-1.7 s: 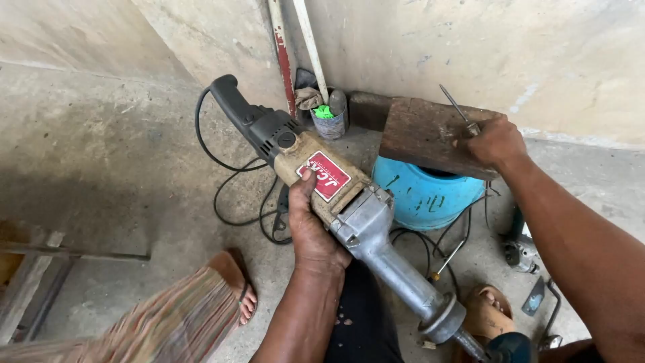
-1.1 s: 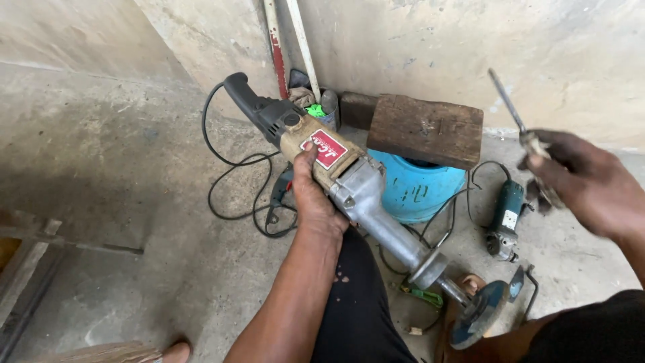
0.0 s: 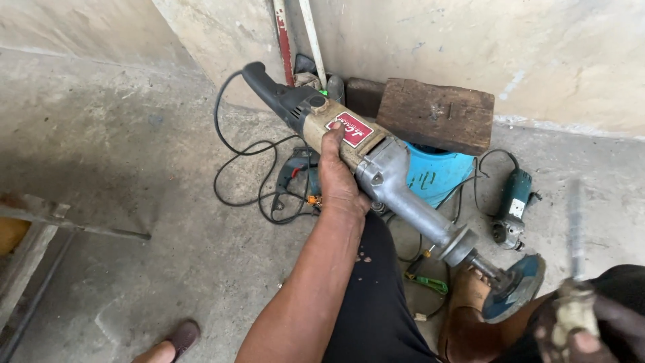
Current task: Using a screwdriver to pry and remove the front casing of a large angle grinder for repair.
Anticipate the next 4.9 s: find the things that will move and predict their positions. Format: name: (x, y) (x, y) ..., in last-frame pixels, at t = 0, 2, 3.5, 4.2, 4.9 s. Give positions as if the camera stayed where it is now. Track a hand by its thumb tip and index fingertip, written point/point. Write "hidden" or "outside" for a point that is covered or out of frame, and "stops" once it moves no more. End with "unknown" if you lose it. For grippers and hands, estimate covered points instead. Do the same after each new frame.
large beige and silver grinder: (368, 156) (395, 141) (392, 146) stops
screwdriver with worn cream handle: (574, 284) (482, 302) (476, 240) (480, 234) (482, 232)
left hand: (340, 125)/(352, 126) (375, 127)/(386, 122) (391, 136)/(356, 120) (389, 137)/(353, 121) (389, 137)/(350, 122)
right hand: (577, 334)/(554, 292) (481, 344)/(485, 309) (508, 269)/(495, 246) (505, 268)/(504, 241) (509, 264)/(506, 239)

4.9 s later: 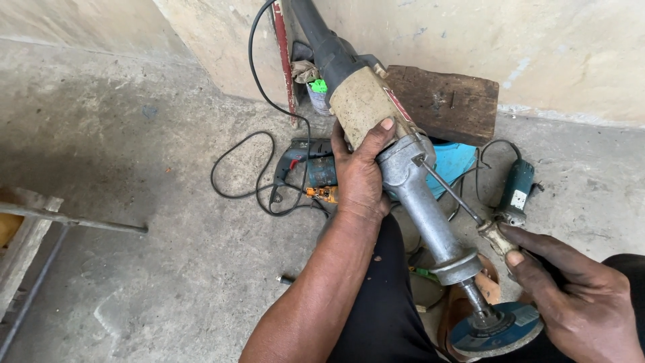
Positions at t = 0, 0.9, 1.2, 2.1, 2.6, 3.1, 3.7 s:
large beige and silver grinder: (388, 134) (371, 125) (378, 128) (370, 127) (373, 130) (360, 126) (360, 130)
screwdriver with worn cream handle: (483, 224) (480, 211) (486, 215) (489, 197) (497, 189) (476, 182) (484, 179)
left hand: (387, 125)/(347, 110) (379, 123)/(321, 105) (383, 124)/(328, 104) (366, 123)/(324, 112) (369, 121)/(325, 117) (354, 120)/(314, 120) (354, 121)/(318, 119)
right hand: (510, 257)/(508, 231) (494, 238)/(498, 221) (499, 231)/(496, 213) (522, 226)/(502, 183) (519, 203)/(511, 191) (490, 203)/(492, 180) (511, 198)/(495, 171)

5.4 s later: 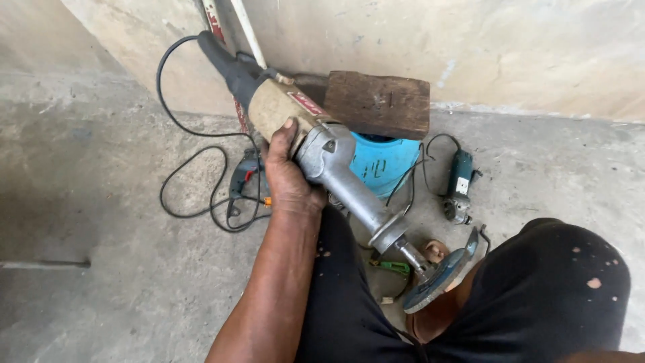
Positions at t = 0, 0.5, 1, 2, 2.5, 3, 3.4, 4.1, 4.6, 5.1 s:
screwdriver with worn cream handle: hidden hidden (391, 142) (416, 182) (414, 184) (418, 188) (419, 187) stops
left hand: (293, 115)/(273, 119) (295, 117)/(307, 116) (288, 121)/(301, 114) (291, 119)/(302, 116) (293, 120)/(304, 114) (293, 120)/(304, 119) (294, 120)/(305, 118) (295, 120)/(305, 119) (296, 120)/(306, 119) (295, 121)/(282, 119)

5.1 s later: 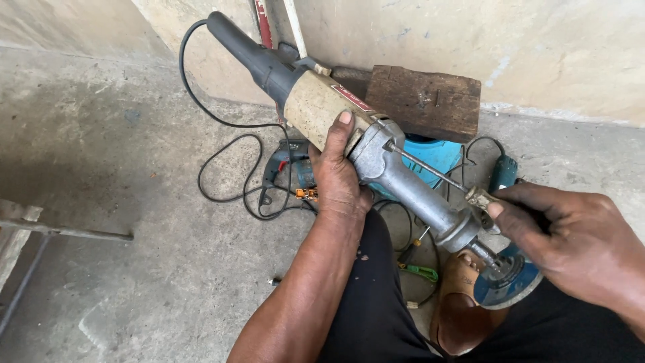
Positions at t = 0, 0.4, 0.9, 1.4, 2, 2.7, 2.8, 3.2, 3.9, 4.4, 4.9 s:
screwdriver with worn cream handle: (469, 192) (468, 183) (471, 184) (477, 179) (479, 169) (477, 169) (479, 166) (482, 166) (474, 170) (483, 168) (490, 169)
right hand: (497, 212)/(498, 203) (498, 198)/(496, 191) (487, 197)/(495, 183) (499, 190)/(495, 178) (489, 186)/(505, 164) (493, 185)/(504, 168) (496, 182)/(506, 166) (499, 185)/(511, 166) (484, 194)/(501, 162) (492, 192)/(507, 161) (506, 190)/(514, 170)

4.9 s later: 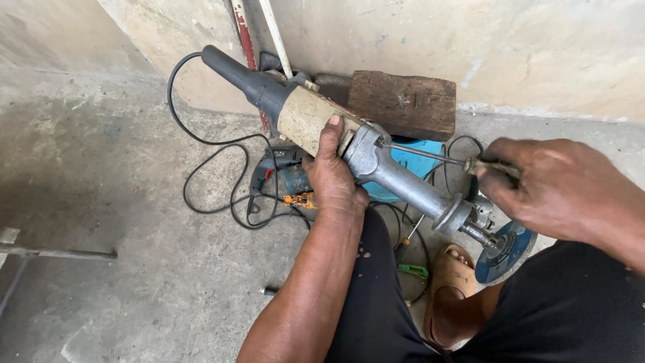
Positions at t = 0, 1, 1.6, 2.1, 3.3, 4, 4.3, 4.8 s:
right hand: (483, 183)/(490, 164) (477, 183)/(489, 164) (475, 189)/(482, 153) (469, 178)/(473, 153) (466, 182)/(484, 147) (466, 192)/(479, 150) (469, 185)/(479, 152) (505, 157)/(492, 136)

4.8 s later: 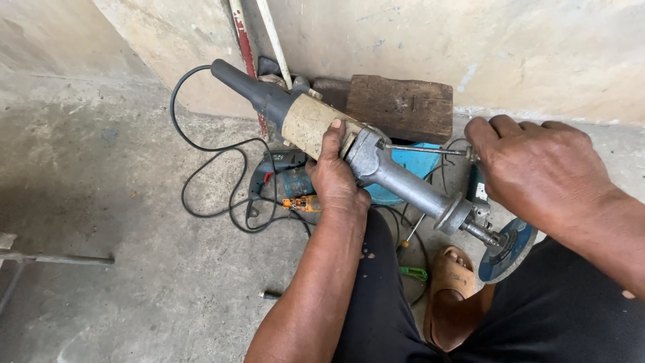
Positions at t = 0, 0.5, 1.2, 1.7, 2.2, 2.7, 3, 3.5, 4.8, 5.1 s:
large beige and silver grinder: (344, 138) (351, 139) (364, 139) (365, 137) (364, 138) (362, 139) (339, 147) (296, 150) (339, 125) (334, 151)
screwdriver with worn cream handle: (468, 153) (480, 121) (428, 141) (430, 139) (433, 137) (437, 146) (479, 111) (437, 107) (535, 281) (549, 260)
left hand: (338, 124)/(322, 137) (346, 124)/(330, 131) (371, 114)/(333, 133) (370, 113)/(332, 130) (369, 112)/(333, 130) (365, 111)/(332, 132) (341, 128)/(335, 127) (285, 128)/(298, 131) (301, 133)/(312, 104) (320, 195)/(301, 123)
right hand: (502, 158)/(489, 138) (483, 134)/(488, 123) (411, 152)/(414, 152) (407, 155)/(416, 155) (411, 152)/(417, 153) (417, 166)/(422, 156) (455, 122)/(467, 120) (425, 116)/(440, 119) (503, 313)/(508, 230) (580, 281)/(514, 243)

